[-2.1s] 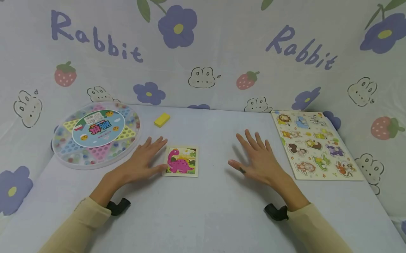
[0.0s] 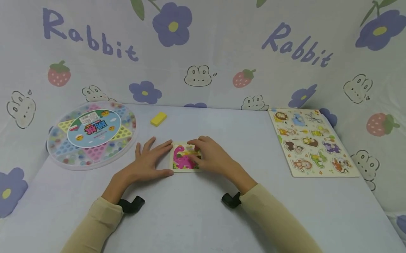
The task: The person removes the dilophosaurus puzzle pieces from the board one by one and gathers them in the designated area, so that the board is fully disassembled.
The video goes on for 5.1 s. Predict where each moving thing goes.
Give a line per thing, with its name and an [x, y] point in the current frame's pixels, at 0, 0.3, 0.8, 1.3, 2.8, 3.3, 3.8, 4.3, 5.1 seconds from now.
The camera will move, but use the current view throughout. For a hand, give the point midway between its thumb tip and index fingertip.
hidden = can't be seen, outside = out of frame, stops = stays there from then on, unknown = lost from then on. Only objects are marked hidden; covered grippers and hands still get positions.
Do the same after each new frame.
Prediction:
right hand: [193, 149] [186, 148] [184, 147] stops

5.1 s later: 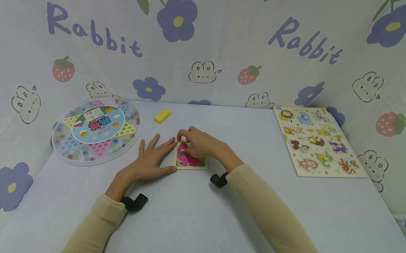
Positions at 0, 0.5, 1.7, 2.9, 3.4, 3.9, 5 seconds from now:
jigsaw piece with pink dinosaur head: [183, 145] [183, 144] [183, 145] [212, 145] [219, 148] stops
right hand: [187, 144] [186, 143] [188, 141] [216, 140] [222, 142] stops

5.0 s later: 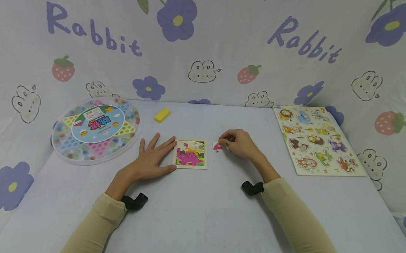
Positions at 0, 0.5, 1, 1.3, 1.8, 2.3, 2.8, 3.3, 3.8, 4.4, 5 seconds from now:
right hand: [221, 140] [211, 139] [193, 145] [192, 145] [191, 146] [192, 145] [191, 145] [192, 145] [195, 140] stops

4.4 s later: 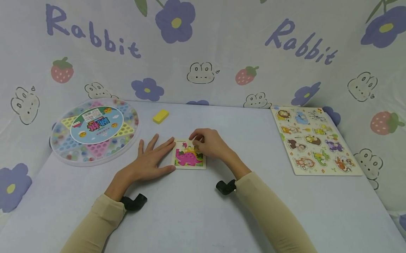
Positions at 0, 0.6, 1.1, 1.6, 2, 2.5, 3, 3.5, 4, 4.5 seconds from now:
cream jigsaw piece with pink snout: [188, 145] [188, 145] [188, 145] [191, 143] [202, 143] [220, 144] [228, 146] stops
right hand: [196, 140] [195, 142] [195, 142] [200, 138] [210, 139] [226, 140] [233, 141] stops

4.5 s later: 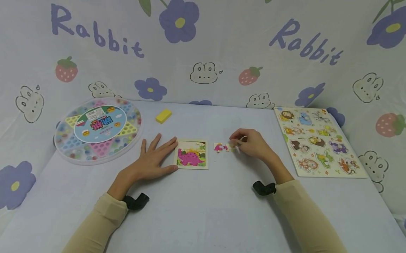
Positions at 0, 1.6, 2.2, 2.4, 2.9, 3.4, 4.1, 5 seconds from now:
jigsaw piece with green leaves: [202, 145] [201, 146] [201, 146] [201, 146] [202, 146] [201, 145] [202, 145] [227, 145]
right hand: [232, 140] [202, 149] [202, 149] [202, 149] [202, 148] [205, 141] [207, 140] [230, 140]

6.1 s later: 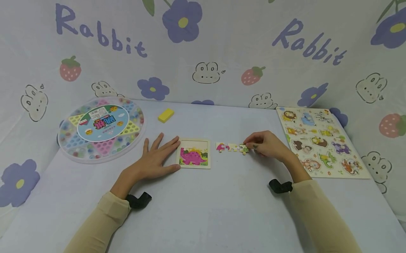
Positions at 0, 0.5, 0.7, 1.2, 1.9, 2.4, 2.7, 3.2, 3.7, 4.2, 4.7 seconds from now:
right hand: [245, 144] [245, 144] [246, 144] [245, 143] [218, 142] [199, 146] [196, 148] [195, 150] [195, 149] [192, 150] [191, 151]

